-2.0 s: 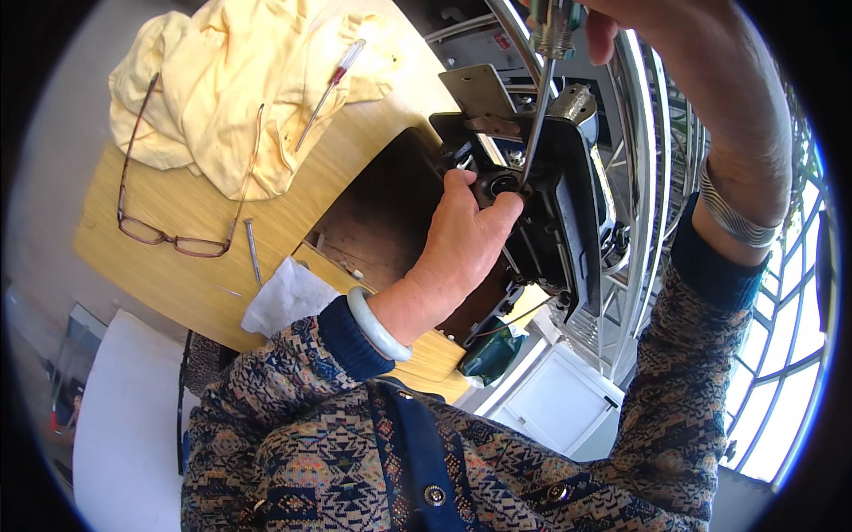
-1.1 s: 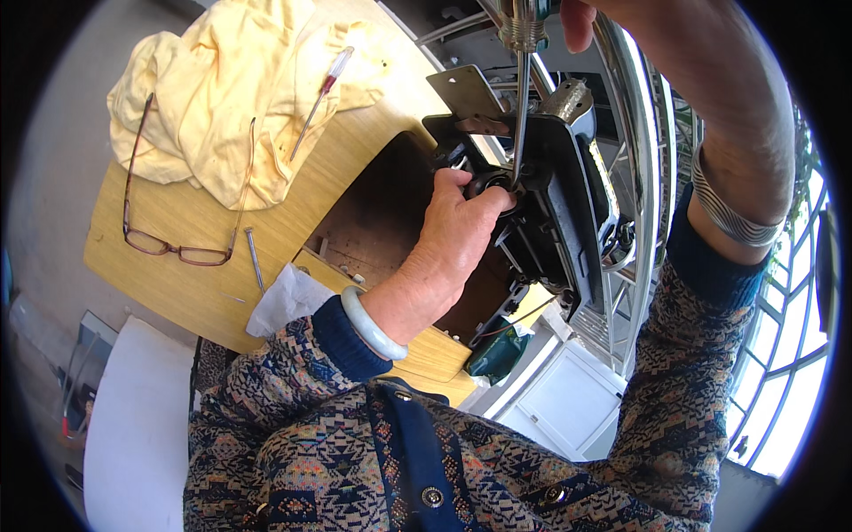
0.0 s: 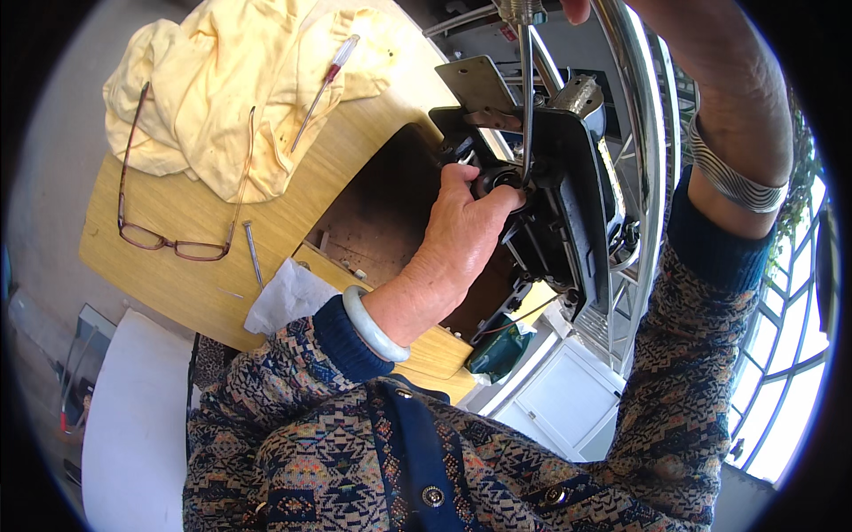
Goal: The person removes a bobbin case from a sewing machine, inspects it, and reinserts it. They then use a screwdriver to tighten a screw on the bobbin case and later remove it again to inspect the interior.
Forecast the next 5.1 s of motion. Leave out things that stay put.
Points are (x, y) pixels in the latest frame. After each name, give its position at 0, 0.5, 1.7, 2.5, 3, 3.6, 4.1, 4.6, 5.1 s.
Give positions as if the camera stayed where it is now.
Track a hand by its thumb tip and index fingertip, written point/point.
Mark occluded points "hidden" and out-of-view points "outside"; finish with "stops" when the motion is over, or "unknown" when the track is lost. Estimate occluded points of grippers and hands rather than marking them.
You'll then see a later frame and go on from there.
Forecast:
green-handled screwdriver: (527, 66) (526, 66) (499, 68) (506, 69) (506, 72) (509, 74) (513, 77) (533, 88) (526, 90)

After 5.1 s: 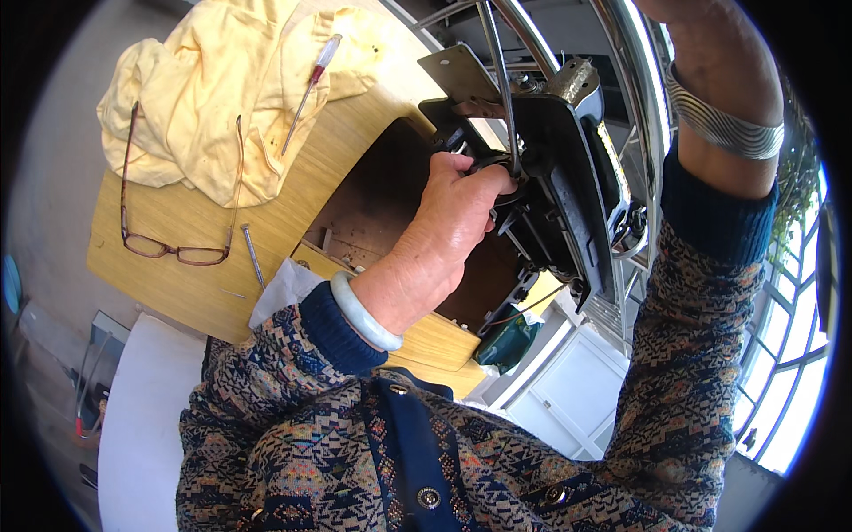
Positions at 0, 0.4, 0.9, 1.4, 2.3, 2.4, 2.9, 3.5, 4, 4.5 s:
green-handled screwdriver: (502, 72) (495, 76) (489, 79) (493, 78) (497, 77) (498, 78) (500, 77) (638, 78) (622, 305) (584, 355)
left hand: (508, 174)/(487, 170) (511, 175)/(486, 168) (510, 176)/(487, 170) (510, 176)/(488, 171) (510, 176)/(488, 170) (510, 177)/(488, 170) (509, 176)/(489, 171) (500, 179)/(482, 169) (484, 169)/(468, 156) (467, 162)/(464, 149)

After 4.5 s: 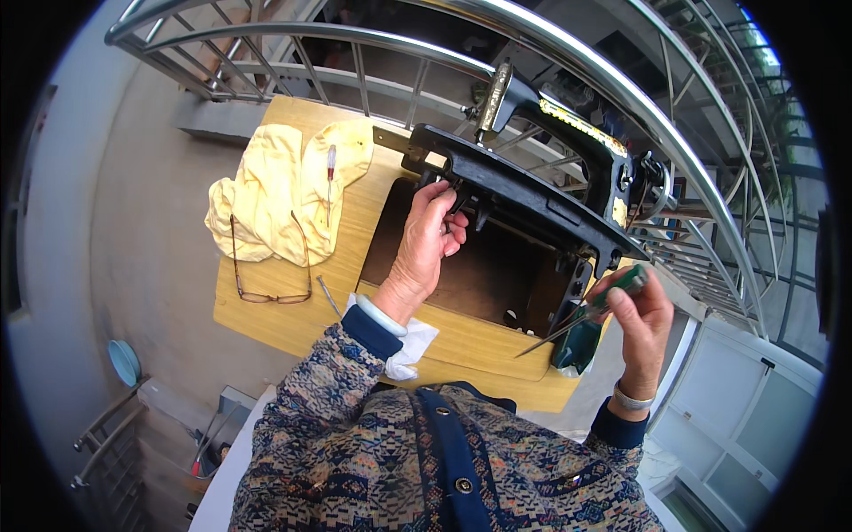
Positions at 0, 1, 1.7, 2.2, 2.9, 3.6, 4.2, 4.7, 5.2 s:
green-handled screwdriver: (588, 310) (468, 336) (484, 348) (496, 357) stops
red-brown framed eyeglasses: (273, 297) (273, 297) (277, 298) (279, 298) hidden outside hidden hidden hidden
left hand: (445, 192)/(452, 184) (383, 258)/(386, 240) (263, 260)/(262, 250) (252, 265)/(246, 264) unknown
right hand: (611, 292)/(613, 278) (470, 341)/(475, 337) (450, 332)/(467, 321) (312, 264)/(328, 266) unknown

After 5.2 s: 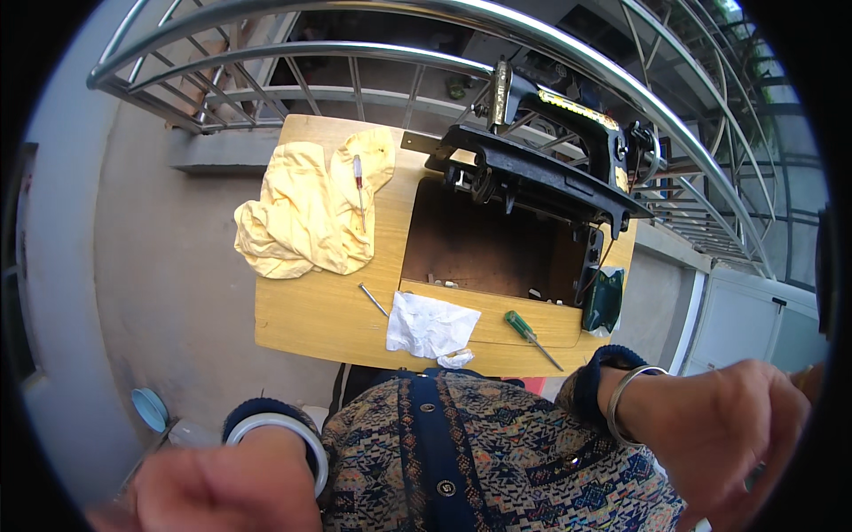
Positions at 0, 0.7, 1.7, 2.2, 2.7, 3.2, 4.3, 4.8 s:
green-handled screwdriver: (532, 339) (532, 339) (527, 331) (530, 350) (528, 351) (526, 352) (571, 321) (485, 79)

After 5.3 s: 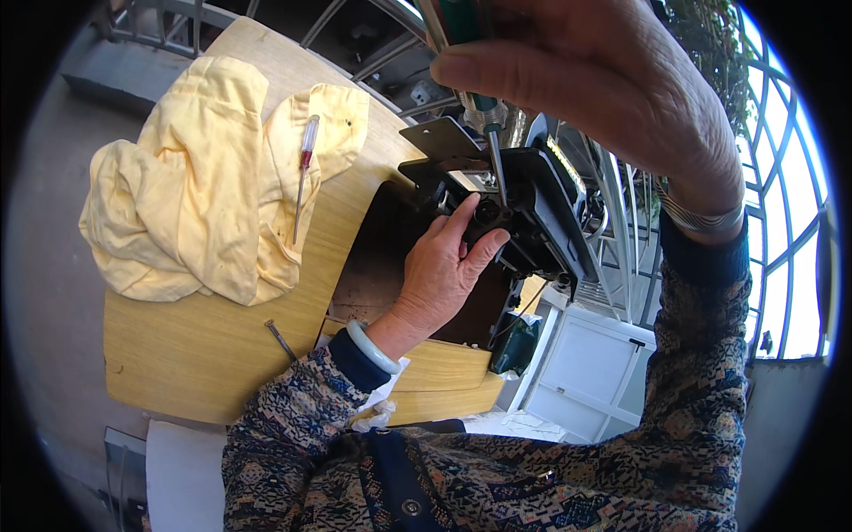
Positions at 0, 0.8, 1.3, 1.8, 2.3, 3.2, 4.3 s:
green-handled screwdriver: (487, 113) (480, 101) (474, 101) (472, 106) (468, 110) (462, 106) (463, 113)
right hand: (441, 82)/(491, 72) (431, 47)/(488, 56) (424, 39)/(480, 51) (420, 45)/(483, 55) (411, 43)/(483, 62) (400, 43)/(473, 60) (406, 46)/(474, 60)

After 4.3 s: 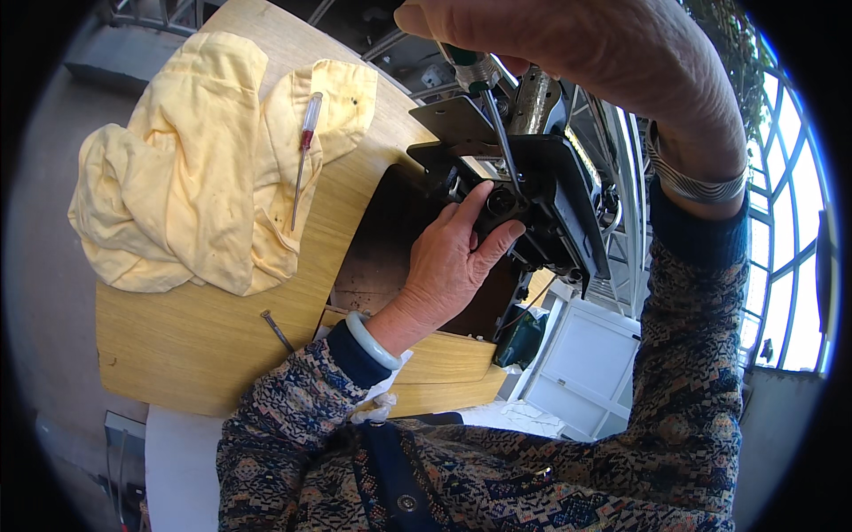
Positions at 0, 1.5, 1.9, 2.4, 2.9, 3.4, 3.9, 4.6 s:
right hand: (419, 12)/(498, 33) (438, 3)/(506, 30) outside/(505, 31) outside/(478, 23) (448, 23)/(440, 6) outside outside/(471, 8) outside/(474, 10)

